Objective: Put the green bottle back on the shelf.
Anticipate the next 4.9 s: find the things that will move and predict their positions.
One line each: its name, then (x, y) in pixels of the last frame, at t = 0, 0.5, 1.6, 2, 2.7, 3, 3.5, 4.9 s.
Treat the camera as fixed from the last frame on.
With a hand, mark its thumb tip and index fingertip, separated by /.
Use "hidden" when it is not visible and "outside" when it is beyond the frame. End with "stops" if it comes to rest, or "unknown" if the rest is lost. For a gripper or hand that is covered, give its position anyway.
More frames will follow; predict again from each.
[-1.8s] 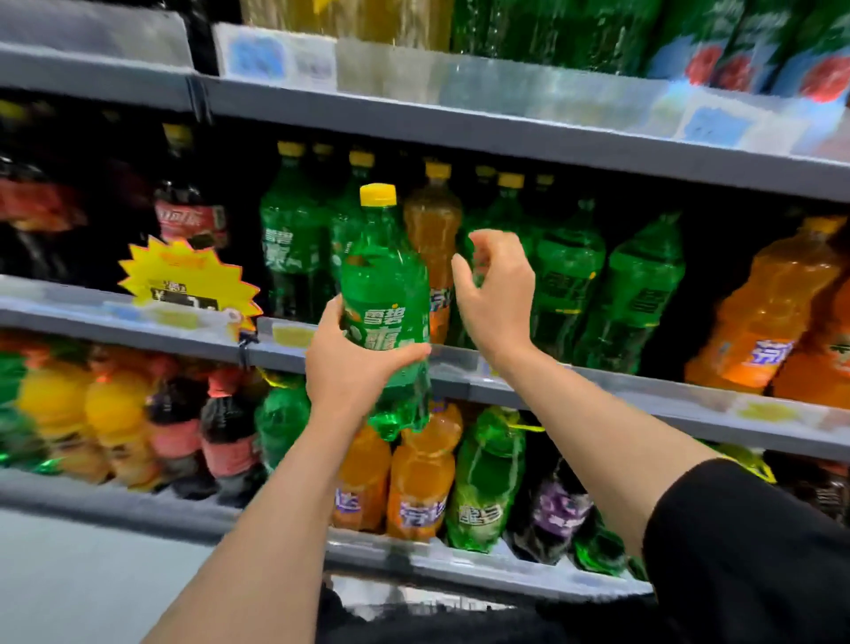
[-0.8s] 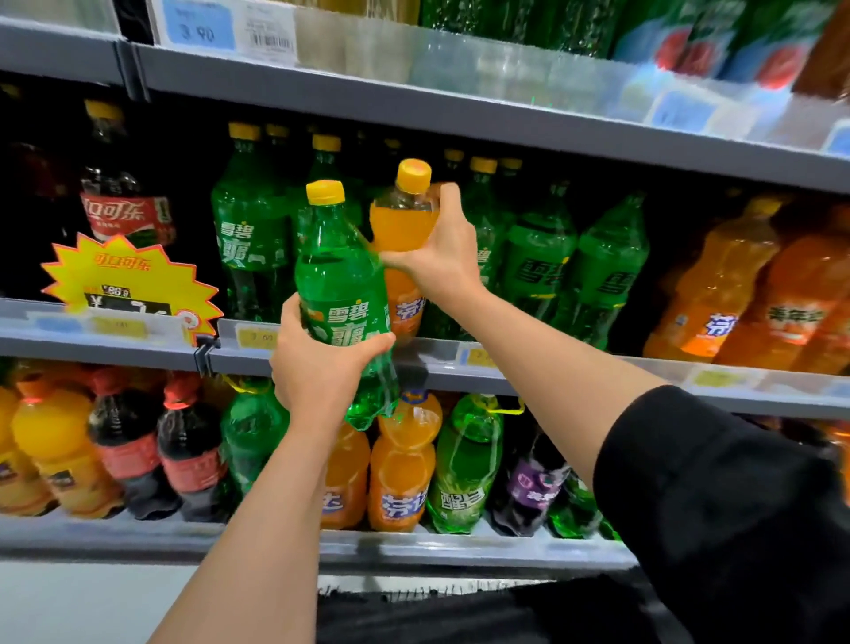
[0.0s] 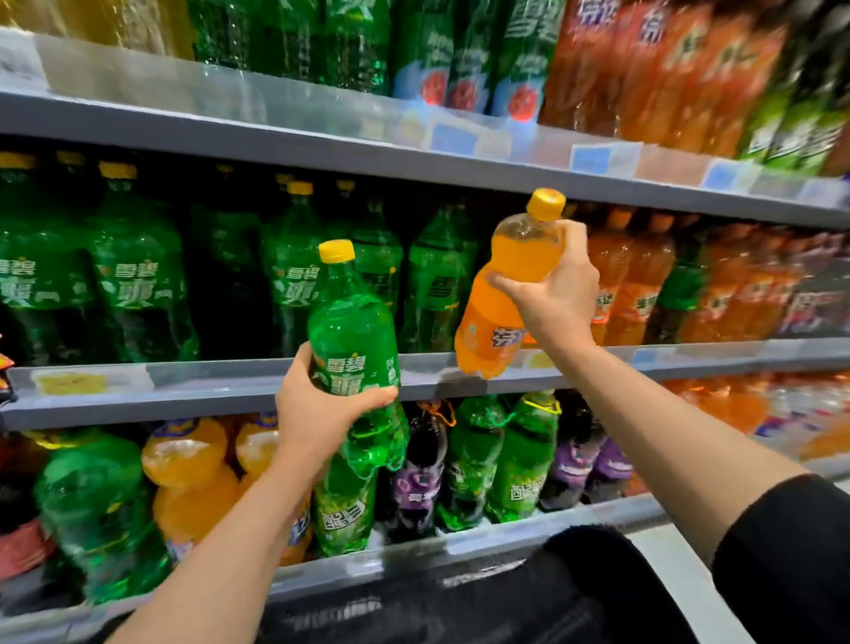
green Sprite bottle with yellow cap: (356, 361) (380, 359) (242, 345) (169, 293) (229, 255) (235, 271) stops
orange Fanta bottle with yellow cap: (511, 285) (495, 281) (482, 280) stops
left hand: (399, 393)/(346, 345) (420, 391)/(372, 349) (289, 376)/(231, 339) (233, 326)/(143, 292) (272, 292)/(202, 254) (270, 301)/(193, 275) (255, 347)/(192, 311) (622, 368)/(625, 341)
right hand: (485, 269)/(543, 231) (475, 263)/(533, 231) (460, 317)/(495, 298) (351, 371)/(366, 353) (355, 385)/(367, 362) (357, 387)/(367, 362) (363, 398)/(361, 360) (660, 314)/(703, 309)

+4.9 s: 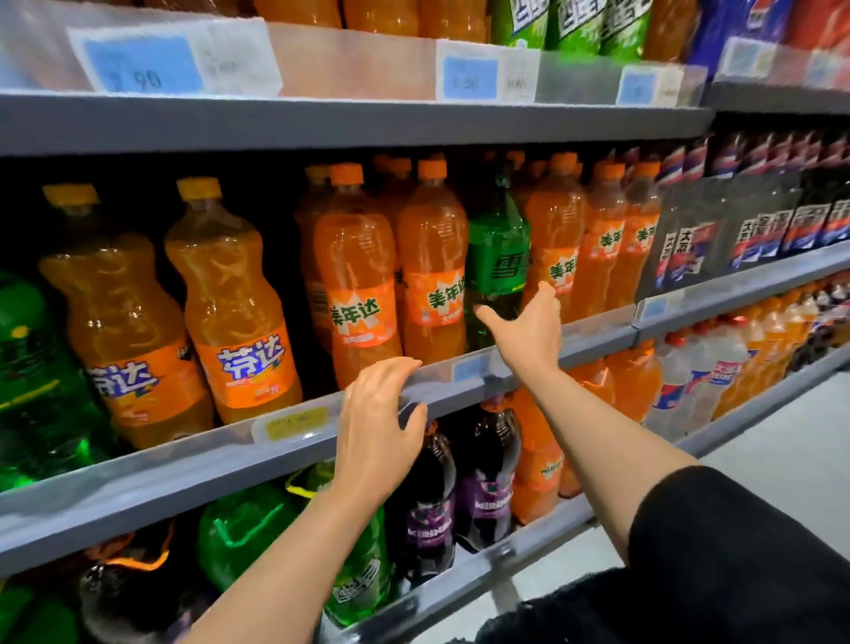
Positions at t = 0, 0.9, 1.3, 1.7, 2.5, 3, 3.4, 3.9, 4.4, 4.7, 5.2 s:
orange Fanta bottle with yellow cap: (126, 325) (126, 325) (126, 325) (126, 325) (126, 325) (126, 325) (126, 325) (149, 310) (176, 306) (221, 302) (224, 306)
green Sprite bottle with black cap: (497, 259) (569, 214) (368, 303) (110, 378) outside outside outside outside outside (67, 382) (62, 376)
left hand: (420, 404)/(419, 362) (408, 394)/(399, 350) (376, 454)/(324, 367) (150, 536)/(90, 423) (52, 479)/outside (18, 493)/outside (28, 503)/outside outside (51, 499)/outside (118, 481)/(23, 427) (120, 460)/(40, 412)
right hand: (478, 304)/(540, 284) (478, 275)/(556, 251) (315, 405)/(377, 347) (41, 526)/(130, 423) (91, 332)/(150, 287) (109, 364)/(160, 271) (109, 368)/(161, 260) (118, 420)/(200, 377) (139, 416)/(224, 394) (182, 407)/(260, 387) (184, 370)/(254, 347)

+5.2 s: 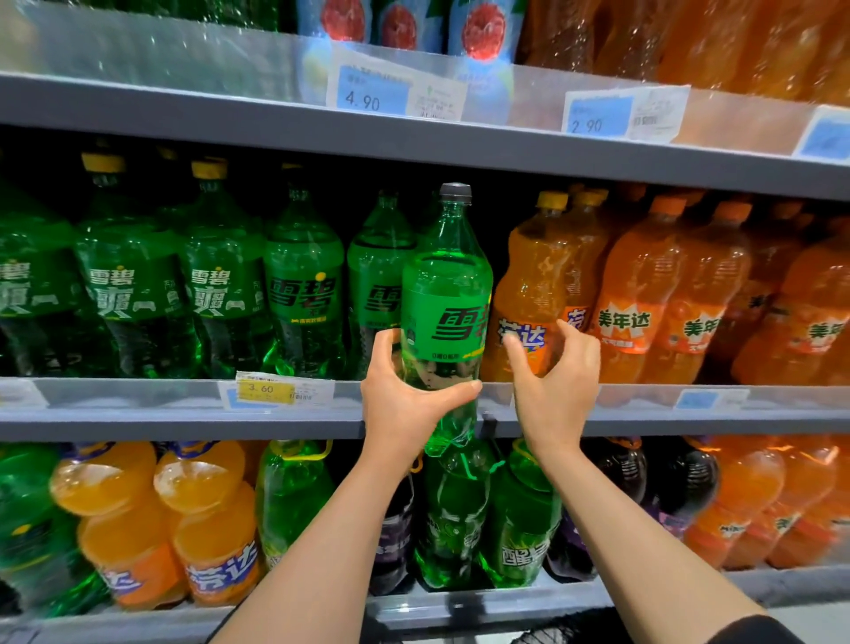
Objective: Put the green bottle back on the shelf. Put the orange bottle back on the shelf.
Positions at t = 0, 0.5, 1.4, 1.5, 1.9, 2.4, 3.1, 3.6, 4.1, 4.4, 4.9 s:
green Sprite bottle with black cap: (446, 316) (489, 302) (460, 282) (460, 284) (456, 290) (457, 288) (456, 295) stops
green Sprite bottle with black cap: (380, 281) (380, 281) (380, 281) (380, 281) (385, 287) (383, 287) (370, 296) stops
orange Mirinda bottle with orange cap: (635, 292) (635, 292) (635, 292) (635, 292) (635, 292) (635, 292) (635, 292) (635, 292) (630, 290) (671, 290) (701, 294)
orange Mirinda bottle with orange cap: (704, 295) (704, 295) (704, 295) (704, 295) (704, 295) (704, 295) (704, 295) (704, 295) (698, 293) (751, 297) (760, 298)
left hand: (483, 384)/(425, 336) (500, 373)/(465, 323) (385, 358)/(339, 325) (388, 357)/(341, 326) (403, 357)/(339, 329) (399, 359)/(343, 337) (551, 391)/(517, 347) (621, 400)/(592, 350) (653, 354)/(590, 349) (694, 357)/(626, 347) (722, 362)/(656, 345)
right hand: (507, 333)/(544, 329) (464, 349)/(491, 317) (426, 321)/(476, 314) (428, 324)/(477, 320) (427, 328)/(477, 332) (429, 345)/(482, 332) (595, 356)/(663, 355) (663, 345)/(716, 348) (667, 345)/(696, 347) (716, 346)/(749, 353) (723, 349)/(767, 352)

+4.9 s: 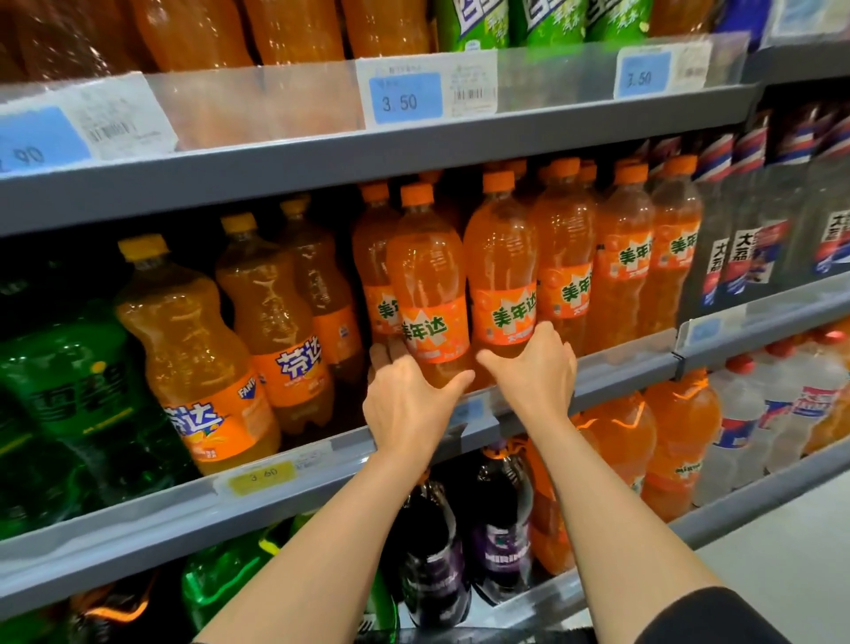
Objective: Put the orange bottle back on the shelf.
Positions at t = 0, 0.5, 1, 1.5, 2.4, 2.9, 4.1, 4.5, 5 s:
orange Fanta bottle with yellow cap: (195, 361) (195, 361) (192, 354) (189, 352) (185, 357) (214, 337) (327, 310) (332, 315) (325, 319)
orange Fanta bottle with yellow cap: (272, 329) (272, 329) (264, 321) (228, 296) (228, 296) (228, 296) (261, 307) (256, 330) (242, 337)
orange Fanta bottle with yellow cap: (323, 292) (323, 292) (323, 292) (311, 288) (315, 288) (284, 251) stops
left hand: (470, 364)/(411, 360) (249, 437)/(170, 427) (254, 434)/(186, 446) (249, 432)/(180, 437) (250, 436)/(187, 440) (257, 430)/(211, 422) (300, 372)/(249, 349) (310, 395)/(249, 371) (303, 426)/(223, 396)
right hand: (481, 344)/(531, 331) (293, 388)/(327, 358) (269, 392)/(307, 354) (271, 344)/(306, 315) (269, 360)/(295, 339) (186, 419)/(231, 371) (301, 381)/(371, 349) (320, 384)/(375, 357) (314, 400)/(370, 376)

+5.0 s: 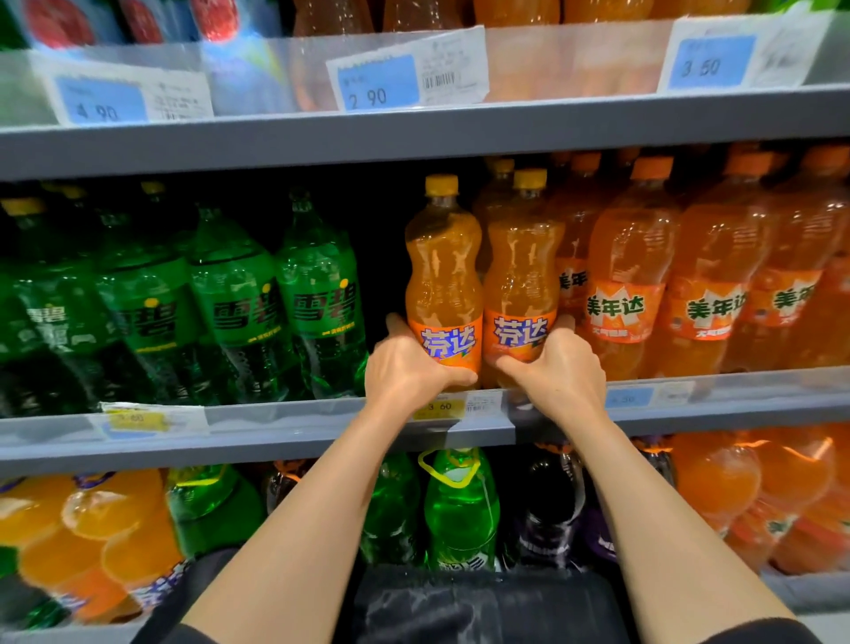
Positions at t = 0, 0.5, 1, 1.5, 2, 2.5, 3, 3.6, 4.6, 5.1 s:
left hand: (478, 372)/(407, 331) (470, 366)/(398, 313) (465, 363)/(393, 318) (488, 411)/(428, 352) (485, 496)/(469, 413) (193, 472)/(154, 431) (232, 410)/(205, 375) (188, 515)/(177, 439) outside (43, 523)/outside
right hand: (492, 352)/(546, 341) (489, 358)/(545, 346) (490, 356)/(541, 341) (539, 394)/(578, 349) (567, 491)/(600, 421) (308, 460)/(345, 409) (313, 370)/(368, 365) (297, 467)/(351, 425) (39, 568)/(137, 502) (53, 515)/(140, 489)

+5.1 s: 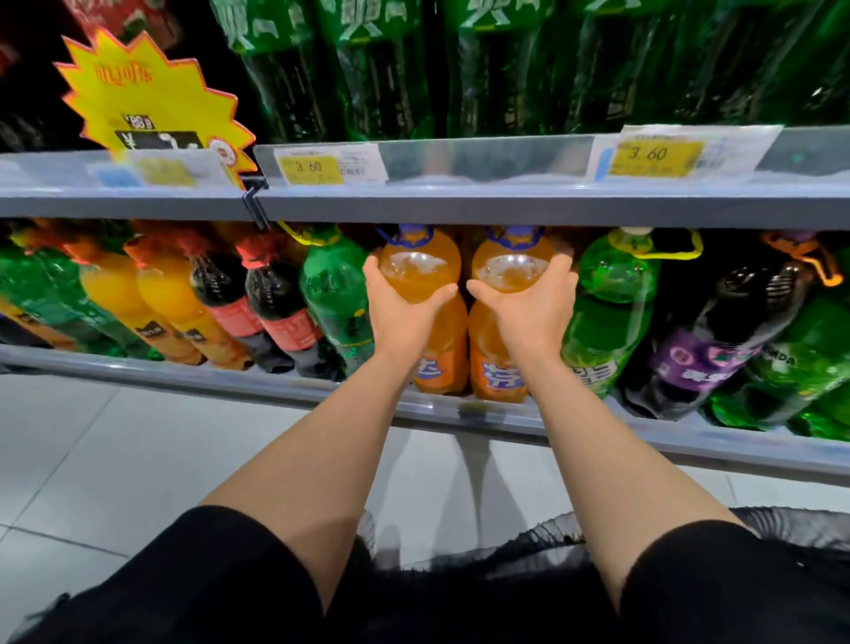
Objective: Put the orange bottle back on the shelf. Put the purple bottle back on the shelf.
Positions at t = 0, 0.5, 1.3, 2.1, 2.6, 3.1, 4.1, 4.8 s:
large Fanta bottle with blue handle: (425, 308) (420, 314) (409, 356) (423, 307) stops
large Fanta bottle with blue handle: (509, 312) (508, 318) (509, 357) (509, 312) stops
left hand: (461, 283)/(375, 251) (466, 304)/(393, 279) (462, 382)/(391, 330) (459, 280)/(390, 258) (447, 336)/(406, 292) (553, 384)/(518, 334) (622, 331)/(568, 273) (631, 338)/(569, 276)
right hand: (469, 276)/(538, 265) (469, 310)/(538, 266) (468, 367)/(517, 320) (469, 266)/(515, 271) (530, 336)/(576, 297) (639, 354)/(670, 324) (724, 315)/(815, 289) (730, 262)/(778, 277)

